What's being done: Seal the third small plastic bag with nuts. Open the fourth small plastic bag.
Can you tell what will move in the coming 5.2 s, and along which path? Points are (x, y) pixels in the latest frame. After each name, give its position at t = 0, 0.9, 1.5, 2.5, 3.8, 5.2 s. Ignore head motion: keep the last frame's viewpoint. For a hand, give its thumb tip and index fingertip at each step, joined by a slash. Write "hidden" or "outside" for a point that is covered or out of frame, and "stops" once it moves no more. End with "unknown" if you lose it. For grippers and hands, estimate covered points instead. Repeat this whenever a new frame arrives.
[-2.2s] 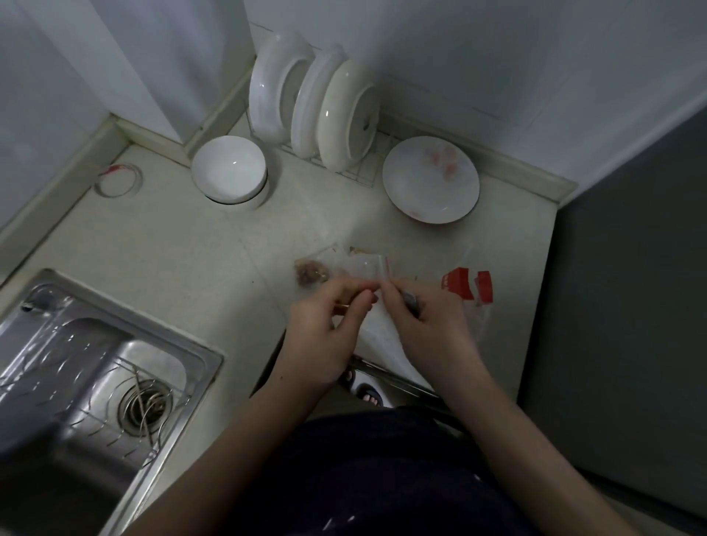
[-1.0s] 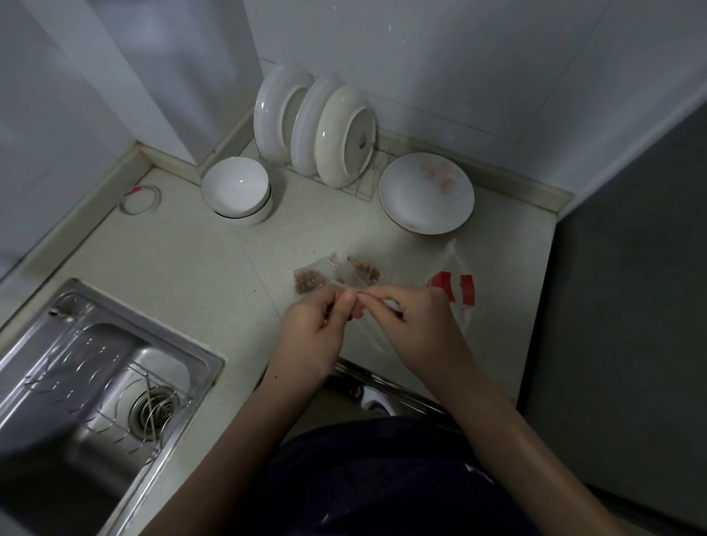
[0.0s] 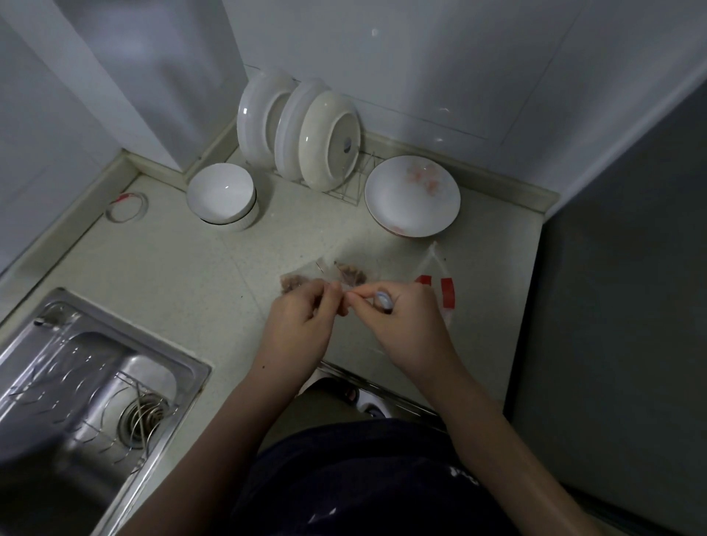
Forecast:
white ceramic spoon: (382, 301) (401, 287) (410, 286) (448, 254) hidden (453, 305)
large clear bag with red label: (439, 294) (439, 294) (439, 294) (439, 294) (404, 315) (458, 305)
small zip bag of brown nuts: (344, 287) (357, 286) (364, 285) (336, 292) (340, 295) (368, 315)
left hand: (335, 280)/(347, 310) (345, 293)/(341, 323) (362, 324)/(362, 259) (364, 312)/(349, 273) (362, 313)/(351, 275) (388, 308)/(390, 314)
right hand: (348, 293)/(342, 298) (372, 274)/(374, 297) (380, 286)/(390, 299) (472, 211)/(454, 235) (420, 307)/(419, 309) (481, 299)/(478, 304)

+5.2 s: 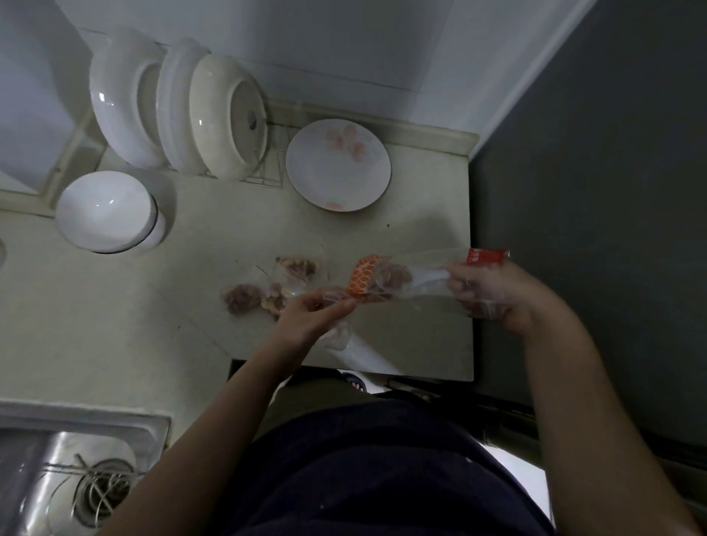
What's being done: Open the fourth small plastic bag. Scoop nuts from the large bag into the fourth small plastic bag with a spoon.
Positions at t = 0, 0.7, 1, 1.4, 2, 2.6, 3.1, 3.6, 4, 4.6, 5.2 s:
white ceramic spoon: (418, 280) (455, 281) (440, 273) (395, 289) (357, 302) (414, 271) (401, 280) (391, 287) (384, 291) (396, 296) (453, 265)
large clear bag with red label: (425, 282) (411, 288) (391, 279) (390, 286) (390, 286) (390, 286) (365, 294) (381, 282) (393, 286) (389, 304) (387, 289)
small zip bag of brown nuts: (335, 315) (345, 319) (340, 317) (341, 313) (340, 318) (329, 320) (313, 323) (299, 330) (315, 332) (321, 319) (345, 322)
left hand: (355, 303)/(356, 304) (368, 308)/(362, 306) (365, 322)/(359, 307) (373, 329)/(361, 288) (373, 331)/(362, 295) (360, 332)/(344, 310) (342, 335)/(325, 306) (327, 339)/(308, 308) (342, 343)/(319, 309) (346, 322)/(336, 323) (371, 334)/(366, 323)
right hand: (442, 267)/(441, 273) (490, 272)/(479, 280) (483, 266)/(467, 273) (435, 273)/(424, 292) (384, 296)/(363, 285) (444, 264)/(438, 260) (383, 279)/(384, 281) (389, 272)/(390, 270) (409, 280)/(400, 280) (443, 301)/(427, 294) (492, 255)/(474, 262)

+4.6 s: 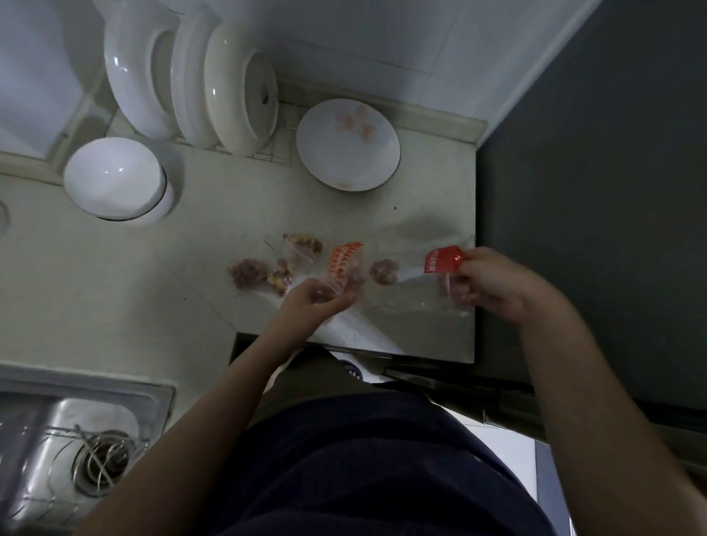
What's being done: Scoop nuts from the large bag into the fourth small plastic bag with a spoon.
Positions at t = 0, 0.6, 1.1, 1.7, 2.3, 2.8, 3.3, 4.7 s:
white ceramic spoon: (404, 272) (463, 241) (424, 244) (371, 258) (433, 228) (395, 238) hidden (408, 273)
large clear bag with red label: (400, 274) (400, 256) (385, 272) (385, 272) (385, 272) (385, 272) (376, 276) (406, 283)
small zip bag of brown nuts: (329, 293) (354, 295) (357, 282) (349, 280) (320, 273) (319, 275) (314, 295) (334, 293)
left hand: (354, 295)/(343, 298) (380, 306)/(373, 297) (385, 299)/(379, 266) (375, 292)/(359, 270) (352, 278)/(333, 247) (350, 280)/(335, 265) (343, 302)/(332, 287) (356, 291)/(347, 292)
right hand: (450, 278)/(435, 270) (502, 231)/(484, 238) (470, 230)/(450, 236) (404, 250)/(389, 249) (486, 215)/(463, 218) (419, 242)/(407, 230) (394, 256)/(387, 265) (439, 273)/(422, 269)

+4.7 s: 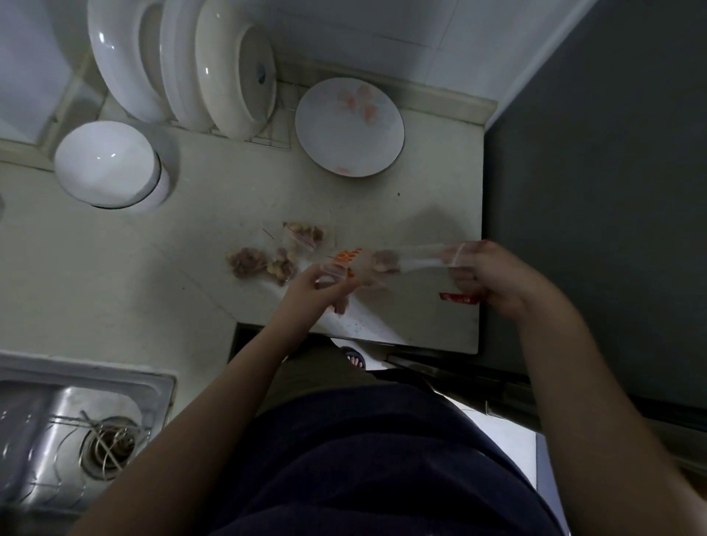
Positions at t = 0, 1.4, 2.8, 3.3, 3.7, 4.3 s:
white ceramic spoon: (411, 263) (386, 256) hidden (383, 241) (381, 240) (381, 264)
large clear bag with red label: (409, 274) (398, 256) (397, 235) (401, 253) (403, 249) (405, 240)
small zip bag of brown nuts: (335, 284) (345, 279) (321, 277) (336, 283) (333, 268) (321, 246)
left hand: (357, 282)/(348, 283) (379, 287)/(371, 261) (348, 288)/(336, 275) (359, 296)/(351, 283) (358, 280)/(350, 263) (345, 251)/(340, 249)
right hand: (443, 263)/(426, 260) (421, 233)/(420, 259) (411, 222)/(405, 225) (426, 239)/(407, 229) (412, 244)/(397, 243) (416, 262)/(405, 260)

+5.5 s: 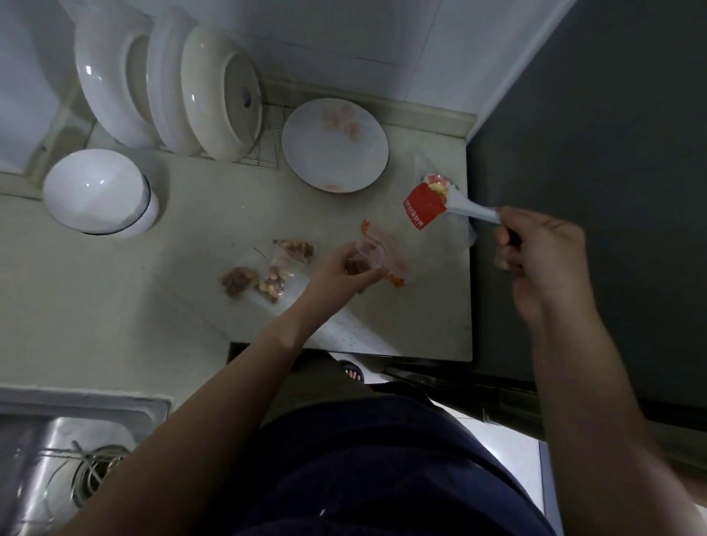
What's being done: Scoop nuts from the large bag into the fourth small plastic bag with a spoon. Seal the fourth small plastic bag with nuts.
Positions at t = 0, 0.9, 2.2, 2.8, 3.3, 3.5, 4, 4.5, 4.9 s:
white ceramic spoon: (460, 203) (413, 223) (383, 253) hidden hidden hidden hidden hidden hidden
large clear bag with red label: (414, 227) (405, 194) stops
small zip bag of brown nuts: (363, 260) (374, 230) (277, 277) (302, 251) (319, 259) (319, 260) (306, 270) (325, 278) (319, 281)
left hand: (385, 269)/(379, 262) (399, 244)/(381, 236) (306, 278)/(291, 281) (338, 255)/(315, 245) (278, 242)/(286, 240) (278, 252)/(281, 250) (275, 250)/(274, 258) (290, 264)/(291, 269) (285, 264)/(287, 269)
right hand: (499, 210)/(487, 212) (455, 227)/(440, 248) (401, 266)/(402, 267) (318, 258)/(320, 246) (334, 232)/(329, 228) (336, 229)/(334, 231) (333, 243)/(330, 244) (340, 245)/(342, 256) (332, 250)/(336, 261)

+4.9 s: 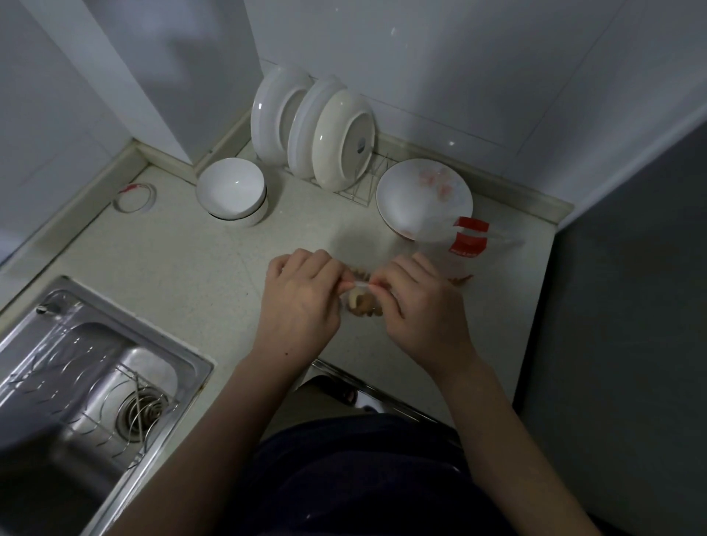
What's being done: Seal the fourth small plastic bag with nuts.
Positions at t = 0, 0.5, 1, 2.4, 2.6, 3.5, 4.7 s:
small zip bag of brown nuts: (362, 300) (362, 305) (369, 324) (392, 343) stops
small zip bag of mixed pale nuts: hidden hidden hidden (349, 275) (356, 306) (360, 319) (366, 319)
left hand: (340, 277)/(340, 282) (353, 286)/(347, 294) (354, 314)/(356, 317) (350, 290)/(339, 287) (346, 305)/(340, 303) (336, 310)/(334, 312) (352, 309)/(351, 311)
right hand: (383, 278)/(382, 288) (376, 288)/(377, 298) (378, 316)/(380, 320) (387, 310)/(375, 283) (377, 305)/(376, 272) (382, 305)/(384, 312) (385, 307)/(388, 312)

